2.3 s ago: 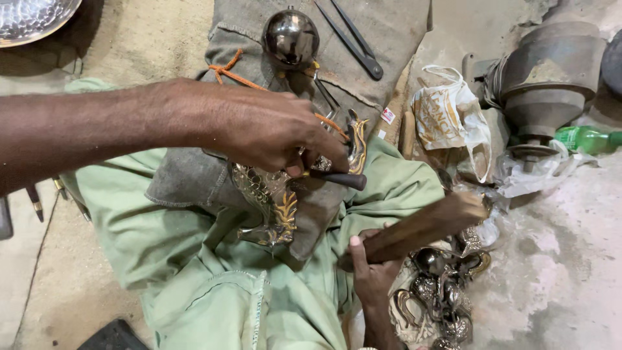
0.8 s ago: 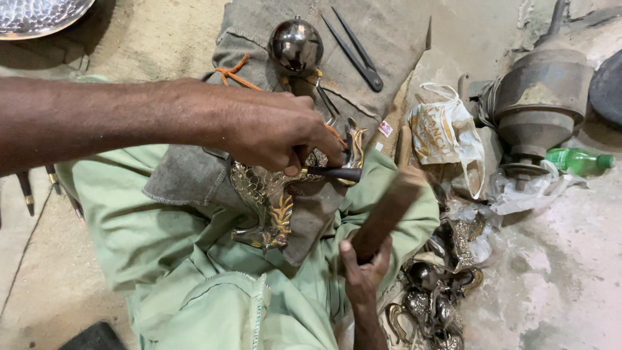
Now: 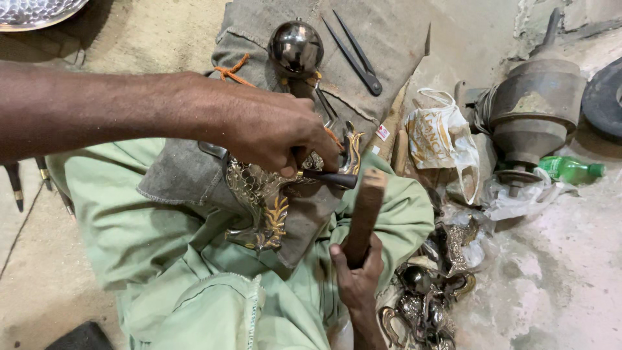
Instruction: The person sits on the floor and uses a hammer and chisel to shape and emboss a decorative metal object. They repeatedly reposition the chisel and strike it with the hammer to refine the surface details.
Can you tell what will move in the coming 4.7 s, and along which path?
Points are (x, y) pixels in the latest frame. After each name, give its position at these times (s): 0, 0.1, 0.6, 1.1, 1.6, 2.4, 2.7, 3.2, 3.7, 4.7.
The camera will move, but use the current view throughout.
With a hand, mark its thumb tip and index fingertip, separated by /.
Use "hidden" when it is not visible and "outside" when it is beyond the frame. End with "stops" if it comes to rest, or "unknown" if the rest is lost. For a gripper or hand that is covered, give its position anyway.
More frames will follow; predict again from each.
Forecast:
wooden mallet stick: (364, 218) (404, 237) (363, 211) (393, 211) (381, 213) (352, 254) (356, 250) (380, 274) (375, 275) (370, 282)
dark-handled chisel: (329, 178) (330, 176) (329, 168) (324, 158) (332, 182) (309, 231) (316, 227) (311, 229) (309, 233) (283, 228)
left hand: (289, 172)/(340, 171) (290, 169)/(337, 172) (294, 164)/(337, 166) (288, 154)/(335, 155) (296, 184)/(339, 176) (276, 220)/(314, 227) (284, 221)/(315, 225) (278, 220)/(307, 220) (276, 230)/(307, 226) (250, 216)/(297, 226)
right hand: (333, 246)/(352, 234) (340, 248)/(355, 235) (340, 240)/(358, 230) (344, 231)/(363, 222) (345, 241)/(367, 229) (328, 270)/(349, 265) (321, 269)/(343, 257) (326, 277)/(350, 266) (318, 286)/(336, 278) (307, 291)/(327, 284)

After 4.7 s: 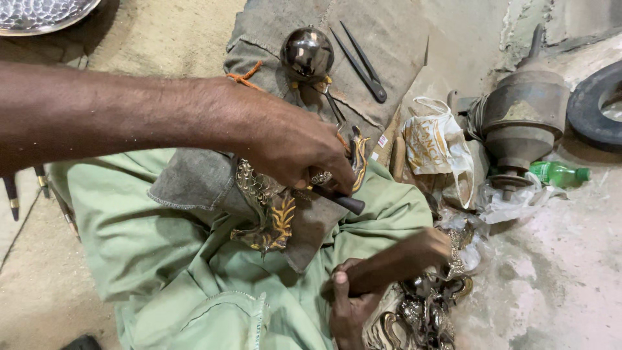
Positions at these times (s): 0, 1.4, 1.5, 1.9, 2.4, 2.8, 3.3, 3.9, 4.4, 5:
wooden mallet stick: (397, 262) (381, 217) (388, 222) (453, 245) (449, 235) (437, 231) (499, 243) (478, 243) (416, 245) (416, 239)
dark-handled chisel: (336, 197) (377, 202) (387, 209) (420, 221) (424, 235) (415, 242) (404, 238) (394, 242) (387, 247) (392, 242)
left hand: (306, 186)/(348, 196) (347, 206)/(393, 197) (355, 212)/(395, 201) (397, 230)/(427, 214) (389, 239)/(441, 220) (384, 254)/(430, 233) (365, 245)/(416, 226) (354, 243)/(405, 231) (352, 243)/(399, 233) (355, 237)/(403, 229)
right hand: (336, 273)/(354, 267) (362, 249)/(390, 224) (368, 253)/(397, 229) (408, 265)/(431, 248) (423, 263)/(453, 244) (433, 259)/(465, 243) (426, 260)/(452, 246) (411, 267)/(436, 252) (411, 270)/(435, 262) (410, 270)/(435, 259)

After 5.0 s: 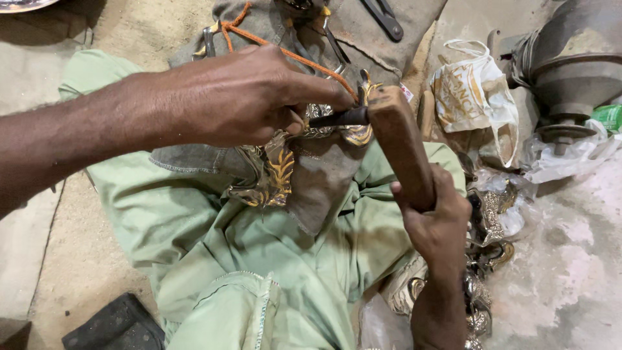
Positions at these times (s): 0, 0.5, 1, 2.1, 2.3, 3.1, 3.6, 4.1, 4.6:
wooden mallet stick: (401, 148) (415, 157) (474, 155) (456, 155) (452, 160) (436, 161) (495, 161) (401, 154) (412, 141)
dark-handled chisel: (337, 119) (359, 127) (405, 141) (402, 149) (393, 149) (386, 148) (374, 139) (333, 118) (315, 126)
left hand: (285, 115)/(351, 97) (310, 134)/(368, 112) (360, 146)/(420, 123) (358, 159)/(416, 132) (341, 156)/(404, 130) (325, 150)/(405, 129) (333, 138)/(388, 122) (302, 122)/(345, 103) (262, 138)/(321, 108)
right hand: (394, 187)/(427, 172) (387, 195)/(419, 179) (435, 191)/(462, 181) (442, 185)/(459, 184) (436, 185)/(456, 182) (427, 187)/(443, 187) (414, 182)/(427, 182) (391, 184)/(413, 177) (391, 189)/(428, 160)

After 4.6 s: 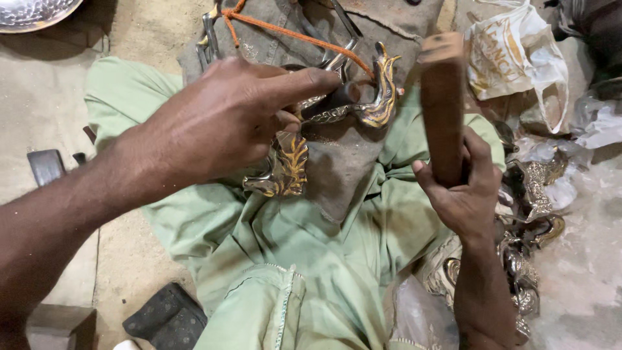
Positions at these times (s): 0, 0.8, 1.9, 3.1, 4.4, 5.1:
wooden mallet stick: (443, 109) (440, 119) (544, 89) (489, 81) (350, 55) (401, 5)
dark-handled chisel: (328, 101) (363, 104) (354, 105) (338, 107) (305, 93) (292, 66)
left hand: (273, 121)/(333, 80) (321, 133)/(363, 83) (306, 138)/(360, 73) (304, 132)/(336, 87) (285, 113)/(307, 49) (273, 101)/(287, 16)
right hand: (421, 165)/(463, 129) (458, 169)/(485, 134) (445, 143)/(488, 112) (403, 145)/(444, 115) (430, 104)/(450, 61) (420, 65)/(450, 52)

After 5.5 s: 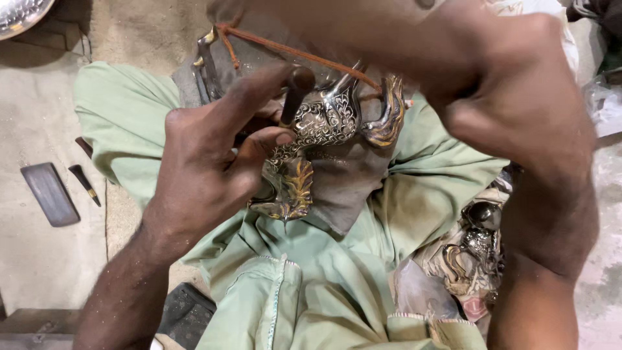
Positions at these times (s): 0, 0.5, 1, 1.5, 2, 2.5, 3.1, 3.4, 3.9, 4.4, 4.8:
wooden mallet stick: (364, 34) (331, 18) (321, 18) (220, 33) (198, 13) (211, 35) outside (191, 2) outside outside (370, 8)
dark-handled chisel: (294, 99) (288, 91) (282, 93) (225, 109) (200, 88) (202, 88) (185, 68) (192, 72) (198, 73) (120, 75) (222, 99)
left hand: (279, 128)/(292, 62) (271, 125)/(287, 53) (258, 123)/(280, 58) (226, 120)/(193, 72) (220, 109)/(175, 49) (216, 101)/(163, 46) (217, 95)/(163, 32) (215, 95)/(164, 22) (213, 94)/(177, 33) (178, 102)/(115, 41) (237, 118)/(212, 63)
right hand: (420, 85)/(451, 57) (421, 67)/(422, 28) (412, 68)/(420, 19) (417, 61)/(427, 8) (433, 22)/outside (407, 36)/(391, 1) (368, 11)/outside (385, 11)/outside (358, 3)/outside (437, 37)/outside (470, 39)/outside

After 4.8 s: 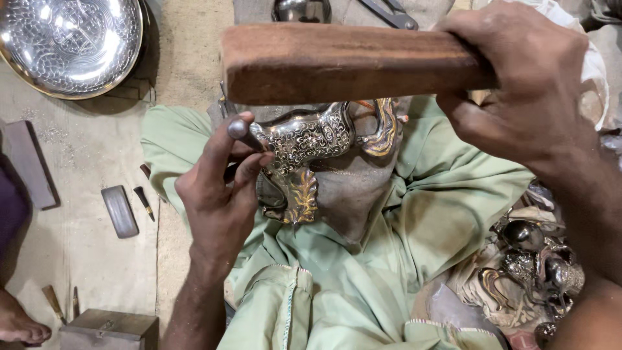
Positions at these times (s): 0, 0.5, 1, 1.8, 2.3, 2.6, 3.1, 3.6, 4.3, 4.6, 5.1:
wooden mallet stick: (360, 63) (287, 22) (325, 74) (345, 18) (378, 66) (386, 46) (363, 22) (370, 35) outside (366, 27) outside
dark-handled chisel: (249, 139) (237, 139) (246, 140) (253, 128) (266, 133) (266, 113) (273, 92) (271, 86) (272, 74) (274, 72) (281, 73)
left hand: (261, 152)/(241, 114) (253, 151)/(230, 127) (254, 151)/(237, 124) (265, 143)/(243, 109) (271, 140)/(260, 108) (273, 134)/(261, 91) (265, 131)/(269, 69) (274, 119)/(268, 64) (275, 111)/(266, 49) (276, 110)/(268, 47) (277, 113)/(273, 50)
right hand: (449, 78)/(448, 36) (448, 44)/(460, 28) (483, 55)/(459, 27) (456, 45)/(439, 18) (448, 36)/(431, 22) (456, 41)/(438, 2) (418, 65)/(415, 0) (441, 65)/(427, 5) (421, 54)/outside (428, 68)/(422, 7) (433, 57)/outside

